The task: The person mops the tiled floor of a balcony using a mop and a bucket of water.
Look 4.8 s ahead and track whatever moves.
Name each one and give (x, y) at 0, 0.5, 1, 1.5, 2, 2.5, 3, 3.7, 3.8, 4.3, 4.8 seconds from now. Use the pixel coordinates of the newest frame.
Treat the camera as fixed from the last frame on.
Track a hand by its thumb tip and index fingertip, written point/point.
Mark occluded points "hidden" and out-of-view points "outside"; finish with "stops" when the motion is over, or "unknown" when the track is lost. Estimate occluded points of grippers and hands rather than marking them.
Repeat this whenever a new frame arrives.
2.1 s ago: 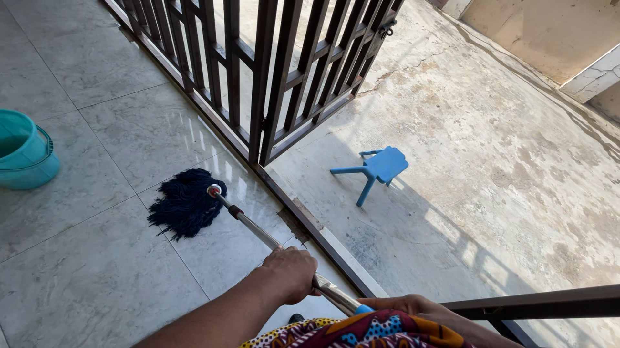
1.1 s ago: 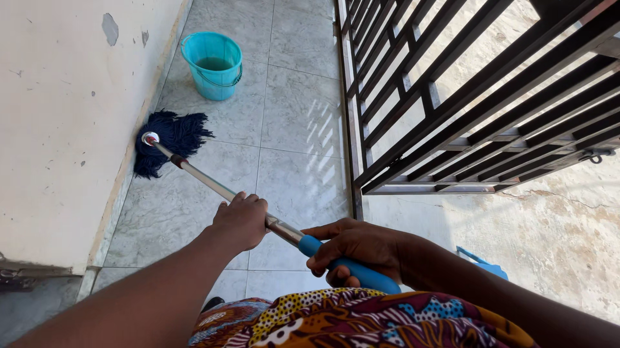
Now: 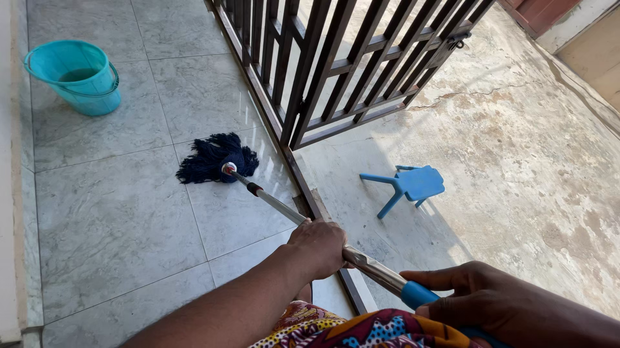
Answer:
string mop with blue grip: (278, 205) (98, 323) outside outside outside outside outside outside outside outside outside
left hand: (352, 265)/(337, 253) (219, 325)/(207, 321) outside outside outside outside outside outside outside outside outside
right hand: (423, 308)/(411, 296) outside outside outside outside outside outside unknown

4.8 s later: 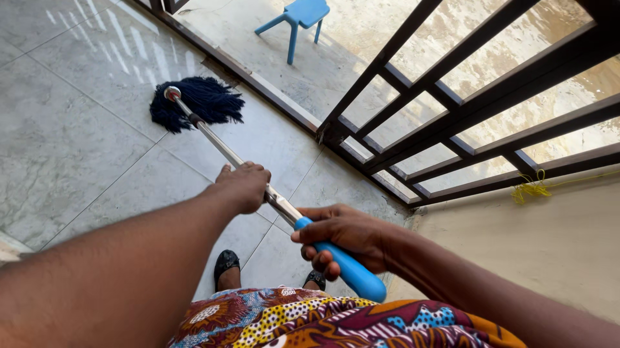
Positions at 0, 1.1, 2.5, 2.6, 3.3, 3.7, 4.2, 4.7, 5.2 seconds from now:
string mop with blue grip: (222, 147) (229, 228) (295, 203) (257, 179) (184, 199) (314, 219) (368, 249) (301, 210) (183, 174)
left hand: (262, 193)/(266, 184) (270, 283)/(277, 262) (320, 278)/(318, 263) (285, 243)/(282, 230) (229, 244)/(229, 223) (328, 277)/(333, 257) (357, 326)/(363, 311) (314, 283)/(314, 276) (225, 224)/(224, 218)
right hand: (298, 238)/(283, 217) outside/(329, 314) outside/(354, 317) (323, 298)/(312, 270) (255, 278)/(260, 279) outside/(362, 316) outside outside/(327, 319) (244, 274)/(234, 251)

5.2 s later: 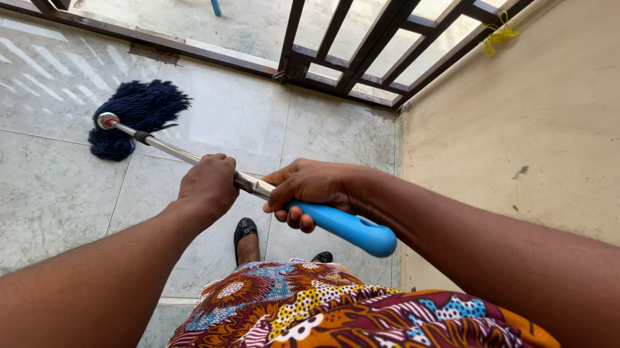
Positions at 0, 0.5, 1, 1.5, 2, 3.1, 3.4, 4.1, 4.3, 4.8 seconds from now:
string mop with blue grip: (174, 152) (276, 167) (427, 192) (418, 185) (266, 161) (387, 178) (417, 164) (373, 127) (378, 124) (411, 111)
left hand: (234, 183)/(230, 179) (317, 199)/(313, 194) (431, 236)/(429, 235) (429, 238)/(428, 238) (296, 202)/(295, 203) (400, 226)/(399, 224) (408, 209)/(411, 202) (354, 175)/(375, 156) (356, 172)/(378, 152) (375, 157)/(399, 148)
right hand: (269, 208)/(253, 197) (375, 231)/(356, 217) (502, 296)/(476, 269) (495, 305)/(469, 265) (346, 248)/(324, 221) (467, 286)/(450, 249) (434, 232)/(441, 234) (356, 159)/(360, 161) (361, 157)/(366, 159) (384, 137)/(384, 141)

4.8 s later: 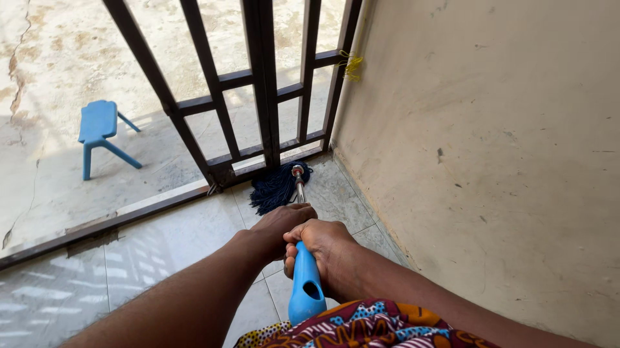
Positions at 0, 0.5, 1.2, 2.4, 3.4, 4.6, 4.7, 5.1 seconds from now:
string mop with blue grip: (301, 195) (312, 193) (256, 204) (290, 259) (281, 211) (274, 209) (273, 210) (275, 216)
left hand: (301, 247)/(316, 224) (317, 242)/(325, 225) (258, 258)/(274, 238) (311, 309)/(313, 294) (285, 262)/(294, 253) (276, 263)/(288, 251) (275, 266)/(289, 251) (279, 278)/(300, 251)
right hand: (291, 234)/(292, 239) (310, 232)/(317, 239) (249, 255)/(251, 265) (309, 324)/(305, 336) (279, 262)/(278, 277) (276, 260)/(272, 273) (274, 258)/(269, 272) (276, 267)/(267, 283)

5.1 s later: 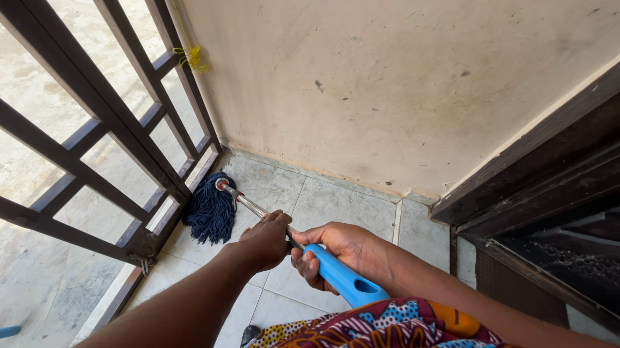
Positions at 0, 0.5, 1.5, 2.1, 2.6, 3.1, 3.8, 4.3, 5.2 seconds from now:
string mop with blue grip: (254, 207) (254, 212) (245, 217) (211, 217) (239, 232) (389, 278) (360, 286) (238, 315) (456, 321)
left hand: (293, 250)/(288, 221) (296, 257)/(289, 225) (284, 255)/(281, 226) (256, 259)/(254, 241) (284, 273)/(279, 247) (411, 327)/(411, 299) (386, 341)/(393, 336) (284, 345)/(285, 335) outside
right hand: (294, 234)/(298, 249) (299, 245)/(300, 259) (286, 267)/(297, 277) (247, 280)/(258, 284) (276, 278)/(289, 286) outside outside outside outside

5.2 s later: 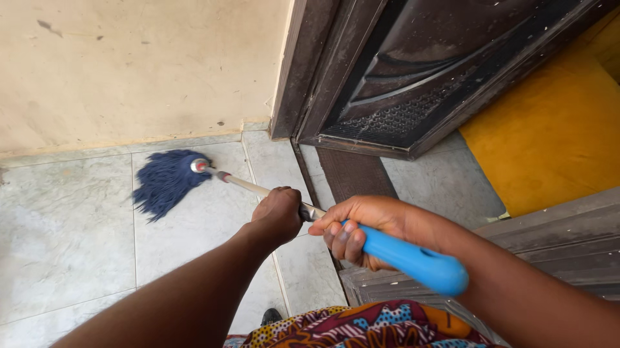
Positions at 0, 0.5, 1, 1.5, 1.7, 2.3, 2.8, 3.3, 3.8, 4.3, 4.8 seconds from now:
string mop with blue grip: (249, 187) (203, 194) (88, 246) (66, 271) (71, 271) (69, 271) (143, 241) (265, 184) (197, 184) (129, 209) (130, 204)
left hand: (296, 215)/(296, 213) (251, 229)/(250, 224) (168, 263)/(165, 260) (163, 278)/(150, 273) (166, 279)/(152, 275) (167, 279)/(154, 274) (203, 253)/(207, 251) (289, 221)/(292, 218) (238, 224)/(243, 217) (189, 233)/(191, 222) (189, 234)/(189, 218)
right hand: (318, 224)/(326, 229) (253, 274)/(267, 265) (181, 301)/(194, 290) (169, 302)/(183, 294) (169, 304)/(187, 295) (169, 303)/(185, 296) (228, 256)/(235, 264) (301, 231)/(306, 241) (225, 257)/(247, 248) (181, 258)/(198, 251) (179, 247)/(196, 244)

